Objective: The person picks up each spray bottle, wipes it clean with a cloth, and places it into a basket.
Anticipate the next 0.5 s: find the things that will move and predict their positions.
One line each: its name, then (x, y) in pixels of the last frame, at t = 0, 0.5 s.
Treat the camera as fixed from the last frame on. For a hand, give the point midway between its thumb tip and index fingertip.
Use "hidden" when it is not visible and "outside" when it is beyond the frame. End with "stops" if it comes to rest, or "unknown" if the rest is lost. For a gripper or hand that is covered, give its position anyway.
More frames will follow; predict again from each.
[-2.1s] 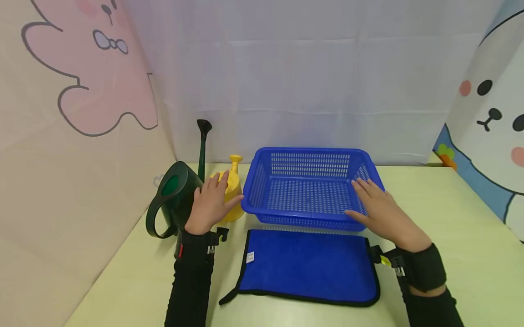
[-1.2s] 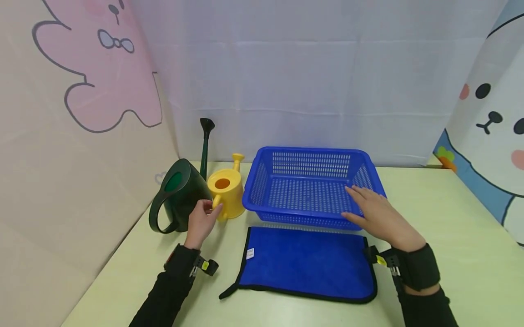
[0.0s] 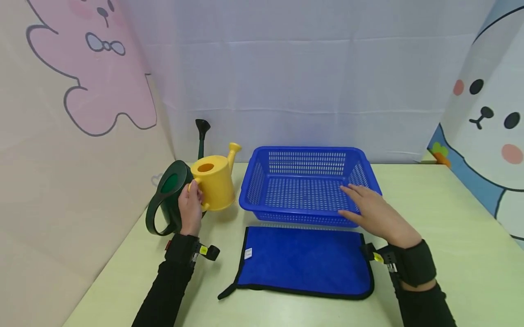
yellow watering can: (214, 182) (229, 174)
left hand: (196, 186) (194, 172)

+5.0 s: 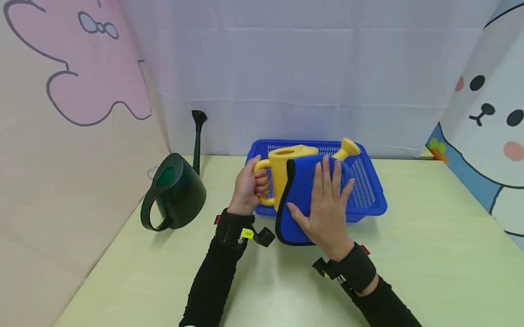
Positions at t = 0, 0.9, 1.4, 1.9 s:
yellow watering can: (281, 177) (282, 178) (287, 159) (287, 176)
right hand: (303, 185) (301, 182) (287, 195) (304, 184)

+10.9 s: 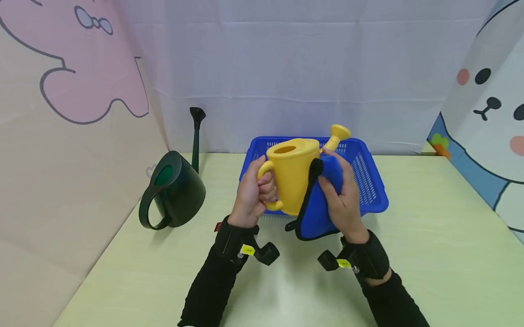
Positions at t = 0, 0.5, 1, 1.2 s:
yellow watering can: (293, 176) (293, 164) (292, 179) (298, 184)
blue cloth with black trim: (316, 200) (314, 195) (310, 201) (328, 200)
left hand: (261, 170) (271, 172) (272, 176) (270, 177)
right hand: (322, 165) (293, 185) (311, 174) (336, 160)

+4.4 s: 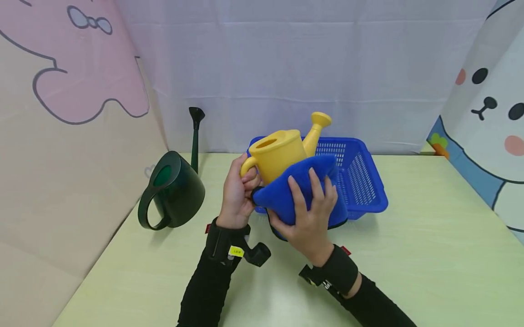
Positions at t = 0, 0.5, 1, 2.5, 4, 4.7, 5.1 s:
yellow watering can: (280, 161) (280, 163) (279, 158) (283, 160) (288, 173) (293, 160) (300, 178)
blue cloth with black trim: (301, 189) (306, 186) (299, 186) (303, 187) (313, 194) (313, 187) (331, 193)
left hand: (245, 166) (242, 164) (244, 164) (254, 166) (258, 170) (272, 168) (269, 175)
right hand: (281, 195) (303, 179) (290, 186) (293, 180) (318, 163) (297, 181) (336, 157)

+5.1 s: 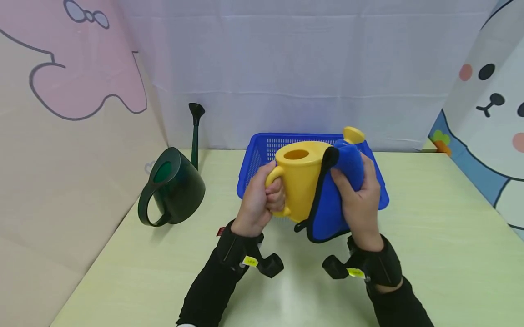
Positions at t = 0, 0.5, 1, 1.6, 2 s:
yellow watering can: (300, 180) (303, 161) (302, 183) (299, 161) (297, 163)
blue cloth with black trim: (332, 195) (316, 193) (334, 197) (313, 190) (316, 191)
right hand: (337, 159) (303, 182) (340, 158) (301, 182) (308, 178)

